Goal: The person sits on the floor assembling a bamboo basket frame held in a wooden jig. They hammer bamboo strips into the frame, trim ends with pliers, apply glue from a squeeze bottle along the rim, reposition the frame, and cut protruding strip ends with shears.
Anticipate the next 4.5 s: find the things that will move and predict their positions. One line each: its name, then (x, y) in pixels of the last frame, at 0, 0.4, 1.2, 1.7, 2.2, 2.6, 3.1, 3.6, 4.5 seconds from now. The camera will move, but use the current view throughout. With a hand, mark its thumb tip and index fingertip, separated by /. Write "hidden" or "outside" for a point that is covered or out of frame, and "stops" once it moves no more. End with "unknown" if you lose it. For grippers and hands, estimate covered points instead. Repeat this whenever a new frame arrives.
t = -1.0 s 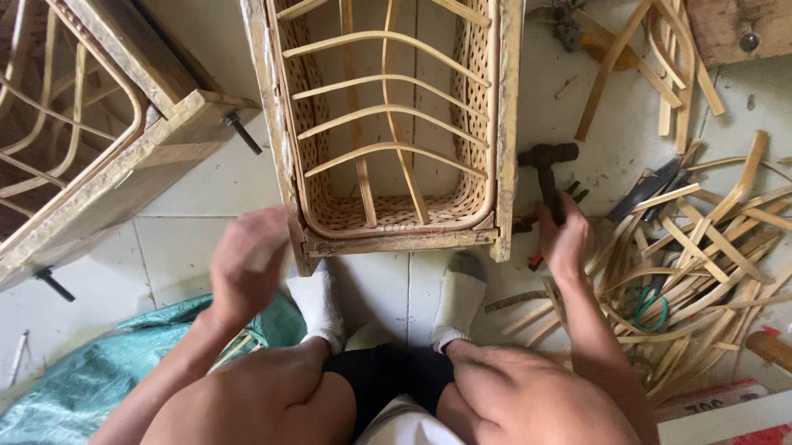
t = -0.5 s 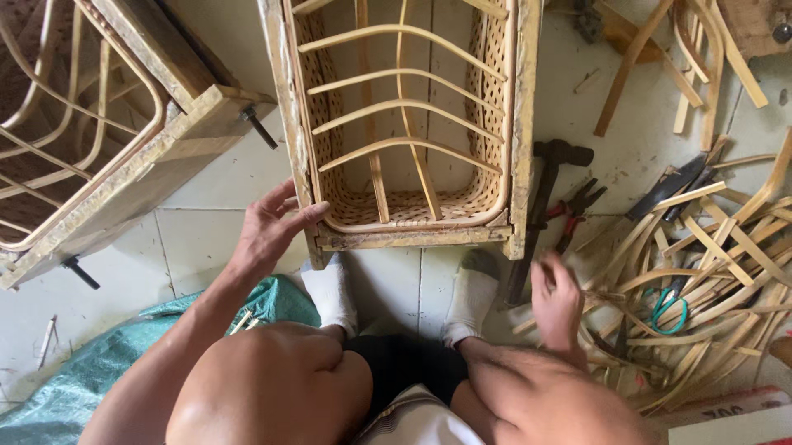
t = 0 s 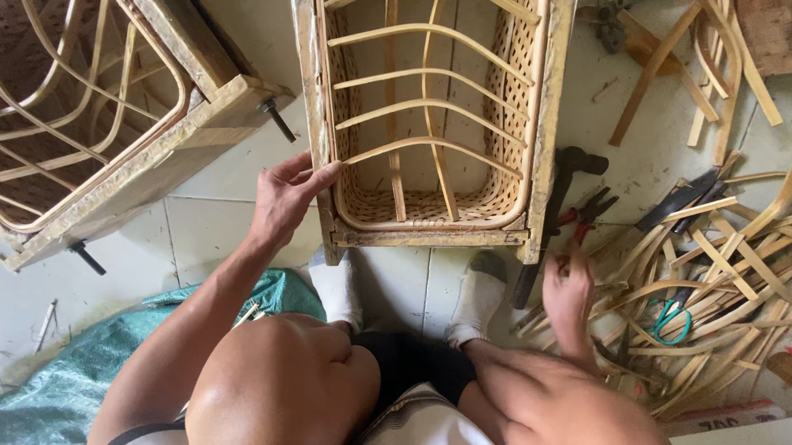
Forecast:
dark hammer: (552, 210) (552, 210) (547, 212) (662, 216) outside outside (585, 5) (523, 8) (619, 209)
left hand: (333, 168)/(331, 153) (332, 168)/(330, 151) (330, 178)/(320, 154) (349, 182)/(323, 118) (358, 194)/(320, 131) (358, 195)/(323, 132) (351, 201)/(320, 133) (346, 196)/(317, 134) (314, 172)/(318, 146)
right hand: (557, 254)/(566, 239) (558, 213)/(558, 224) (539, 236)/(556, 228) (640, 224)/(635, 224) outside (391, 2)/outside outside outside (597, 234)/(622, 219)

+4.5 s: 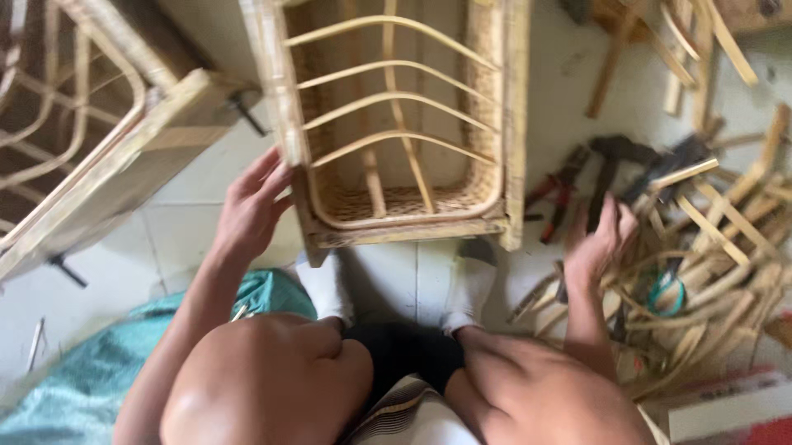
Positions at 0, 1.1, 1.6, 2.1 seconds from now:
dark hammer: (604, 185) (540, 220) stops
red-handled pliers: (558, 190) (418, 126) (393, 127) (392, 132)
left hand: (286, 167)/(289, 141) (330, 152)/(303, 101) stops
right hand: (584, 213)/(608, 196) (437, 159)/(444, 151) (397, 152)/(411, 144) (413, 153)/(422, 156)

